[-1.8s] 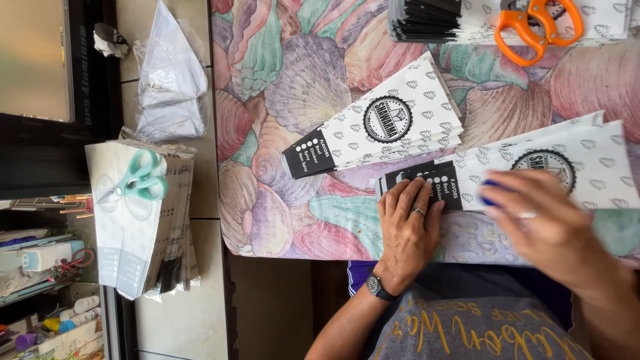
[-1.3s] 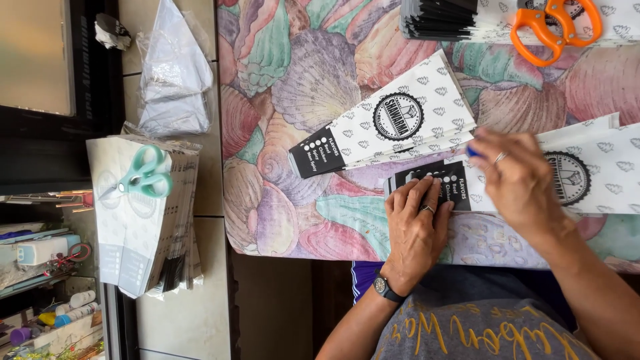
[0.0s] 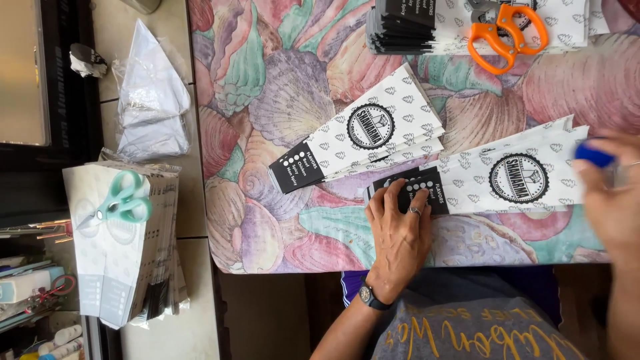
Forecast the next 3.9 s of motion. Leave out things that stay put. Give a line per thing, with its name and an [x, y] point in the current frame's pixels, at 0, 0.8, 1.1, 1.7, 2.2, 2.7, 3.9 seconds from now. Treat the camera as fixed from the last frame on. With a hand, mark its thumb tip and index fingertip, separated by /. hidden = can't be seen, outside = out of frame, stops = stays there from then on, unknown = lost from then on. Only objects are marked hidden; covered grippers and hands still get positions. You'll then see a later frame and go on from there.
blue bottle cap: hidden [595, 107] [519, 164] [478, 177] [409, 188] [348, 198] [343, 187]
stack of printed shawarma wrappers: [495, 180] [499, 179] [494, 180] [493, 181] [481, 185] stops
left hand: [424, 205]/[424, 189] [432, 207]/[444, 195] [442, 203]/[446, 198] [461, 207]/[480, 180] [472, 212]/[475, 195] [369, 200]/[366, 189] [350, 197]/[353, 184]

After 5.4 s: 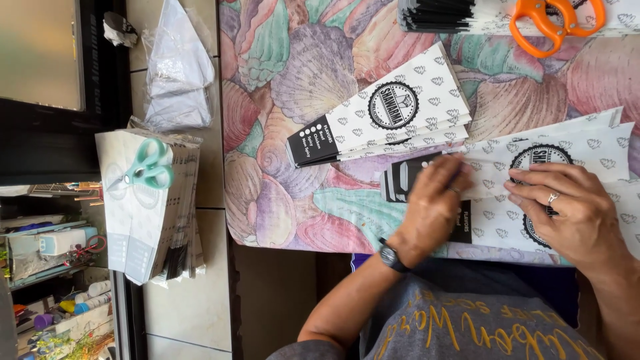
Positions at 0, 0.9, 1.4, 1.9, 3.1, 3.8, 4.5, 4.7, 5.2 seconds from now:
blue bottle cap: hidden [412, 155] [439, 161] [515, 156] [408, 162] [338, 168] [348, 175] stops
stack of printed shawarma wrappers: [515, 172] [515, 167] [510, 168] [517, 169] [515, 168] [503, 188] [508, 227] [535, 177] [560, 177]
left hand: [461, 185]/[469, 166] [433, 164]/[433, 152] [448, 163]/[454, 147] [510, 171]/[525, 151] [421, 165]/[411, 147] [376, 174]/[381, 155] [400, 169]/[398, 155] [418, 189]/[392, 154] [514, 187]/[503, 134]
right hand: [512, 194]/[509, 187] [511, 193]/[507, 182] [530, 187]/[527, 170] [513, 202]/[542, 167] [542, 218]/[540, 211] [508, 234]/[494, 145] [524, 212]/[517, 194] [569, 196]/[576, 152] [503, 202]/[579, 131]

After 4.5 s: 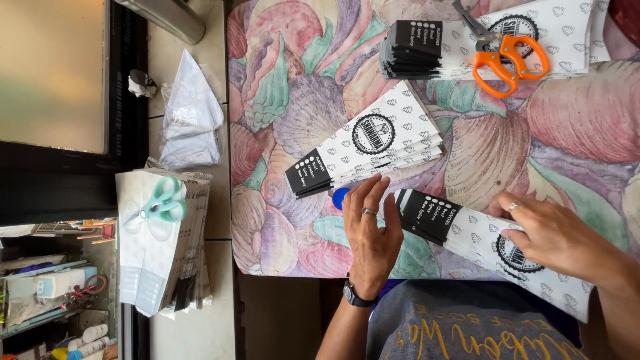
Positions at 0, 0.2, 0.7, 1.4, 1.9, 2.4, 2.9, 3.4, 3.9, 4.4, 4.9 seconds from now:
stack of printed shawarma wrappers: [497, 245] [509, 197] [523, 196] [470, 200] [472, 212] [457, 219] [467, 211] [450, 196] [440, 198] [451, 202] [450, 202]
left hand: [390, 194]/[385, 182] [401, 210]/[377, 182] [484, 206]/[470, 162] [459, 192]/[460, 170] [462, 211]/[465, 186] [450, 213]/[452, 186] [459, 210]/[445, 180] [436, 199]/[426, 181] [427, 200]/[417, 183] [438, 204]/[434, 189] [441, 206]/[438, 195]
right hand: [510, 230]/[501, 213] [540, 213]/[541, 174] [482, 220]/[535, 157] [504, 232]/[494, 188] [510, 228]/[508, 191] [501, 228]/[508, 189] [504, 229]/[500, 207] [508, 197]/[507, 176] [515, 194]/[540, 176] [504, 203]/[518, 190] [494, 218]/[504, 194]

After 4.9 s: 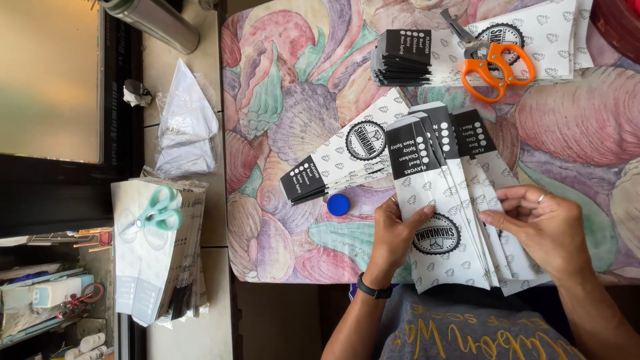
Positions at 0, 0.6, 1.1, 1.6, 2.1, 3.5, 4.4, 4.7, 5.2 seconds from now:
right hand: [485, 220]/[494, 196] [482, 220]/[492, 200] [484, 220]/[485, 201] [506, 206]/[522, 183] [505, 206]/[522, 192] [496, 217]/[516, 189] [510, 202]/[533, 176] [485, 216]/[495, 204] [501, 224]/[507, 209]

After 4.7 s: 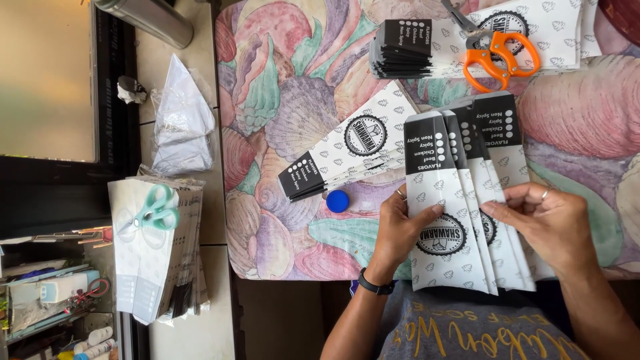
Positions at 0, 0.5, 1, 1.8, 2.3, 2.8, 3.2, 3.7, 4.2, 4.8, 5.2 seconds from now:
stack of printed shawarma wrappers: [445, 205] [443, 208] [446, 209] [434, 205] [431, 203] [439, 206] [460, 201] [477, 197] [459, 199] [515, 206] [500, 227]
left hand: [441, 209]/[433, 188] [435, 210]/[431, 190] [438, 211]/[430, 187] [427, 207]/[419, 187] [427, 208]/[421, 191] [436, 210]/[432, 198] [452, 196]/[438, 192] [453, 157]/[468, 155] [457, 166]/[459, 162] [355, 194]/[333, 128] [361, 170]/[342, 116]
right hand: [488, 209]/[497, 197] [503, 217]/[510, 202] [506, 208]/[518, 191] [514, 196]/[527, 187] [515, 196]/[539, 177] [498, 207]/[505, 196] [496, 208]/[503, 200] [502, 198]/[499, 187] unknown

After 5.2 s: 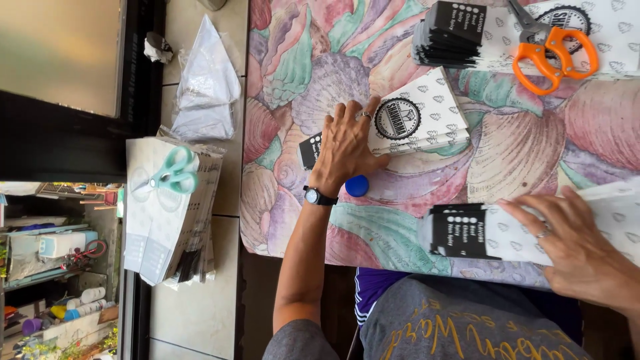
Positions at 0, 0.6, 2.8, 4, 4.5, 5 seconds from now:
stack of printed shawarma wrappers: [535, 232] [556, 237] stops
single printed shawarma wrapper: hidden [424, 122] hidden hidden hidden [552, 339]
single printed shawarma wrapper: hidden hidden [537, 223] [531, 207] [552, 224] [531, 237]
left hand: [388, 158]/[378, 98] [393, 136]/[388, 135] [526, 262]/[516, 236] [478, 179]/[471, 176] [504, 218]/[505, 219] [518, 282]/[481, 256]
right hand: [555, 260]/[506, 203] [525, 247]/[512, 194] unknown

